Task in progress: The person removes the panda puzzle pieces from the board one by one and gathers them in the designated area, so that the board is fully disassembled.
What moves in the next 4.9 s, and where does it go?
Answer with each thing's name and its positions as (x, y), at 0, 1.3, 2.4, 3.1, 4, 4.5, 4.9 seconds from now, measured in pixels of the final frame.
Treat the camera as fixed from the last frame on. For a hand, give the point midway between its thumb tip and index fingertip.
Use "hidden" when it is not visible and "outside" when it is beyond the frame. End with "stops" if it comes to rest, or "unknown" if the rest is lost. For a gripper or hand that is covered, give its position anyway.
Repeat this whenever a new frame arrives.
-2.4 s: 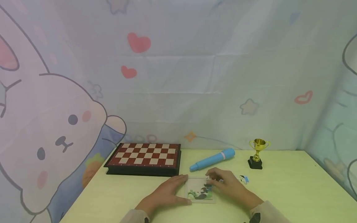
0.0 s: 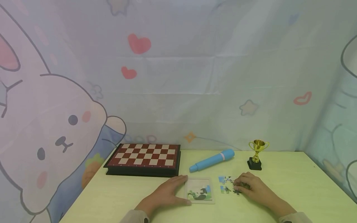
right hand: (230, 182) (201, 181) (201, 184) stops

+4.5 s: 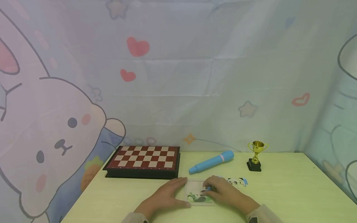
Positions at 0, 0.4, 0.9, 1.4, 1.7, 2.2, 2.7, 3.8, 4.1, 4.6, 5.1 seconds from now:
blue and black puzzle piece: (207, 190) (208, 189) (208, 189) (208, 189) (208, 189) (206, 189) (208, 186) (249, 190) stops
right hand: (200, 186) (201, 186) (201, 186) (200, 186) (200, 187) (199, 187) (201, 182) (242, 183) stops

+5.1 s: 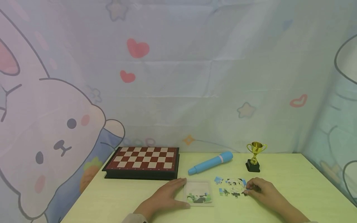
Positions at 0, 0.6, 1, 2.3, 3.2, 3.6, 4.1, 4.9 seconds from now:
right hand: (241, 186) (241, 181) (236, 175) (188, 189) stops

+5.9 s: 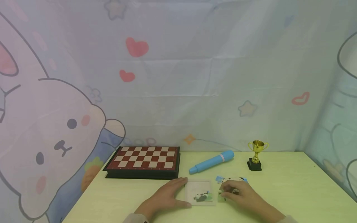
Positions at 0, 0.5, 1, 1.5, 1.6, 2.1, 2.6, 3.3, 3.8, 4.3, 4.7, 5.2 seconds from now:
green corner puzzle piece: (222, 195) (225, 202) (227, 204) stops
right hand: (217, 187) (220, 192) (220, 196) (221, 196) (221, 196) (221, 193) (212, 188) (197, 190) stops

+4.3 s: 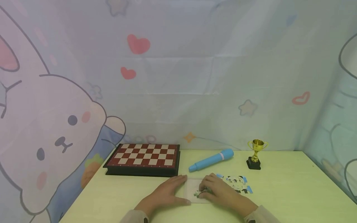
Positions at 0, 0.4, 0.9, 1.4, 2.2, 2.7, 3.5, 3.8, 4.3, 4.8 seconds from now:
black and green puzzle piece: (199, 195) (199, 194) (199, 194) (199, 195) (198, 195) (200, 193) (229, 190) (240, 196) (240, 202) (240, 203)
right hand: (197, 189) (198, 188) (197, 188) (196, 188) (197, 186) (197, 185) (225, 183) (235, 188) (235, 192) (235, 194)

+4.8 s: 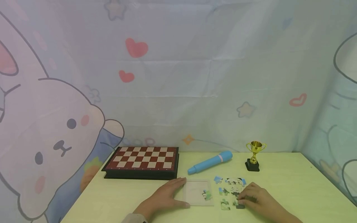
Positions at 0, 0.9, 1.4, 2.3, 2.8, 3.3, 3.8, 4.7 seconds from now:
green and white corner puzzle piece: (207, 195) (207, 195) (207, 195) (207, 194) (207, 195) (207, 195) (210, 193) (247, 192)
right hand: (234, 195) (234, 198) (224, 191) (203, 189) (205, 188) (204, 188) (207, 186) (241, 186)

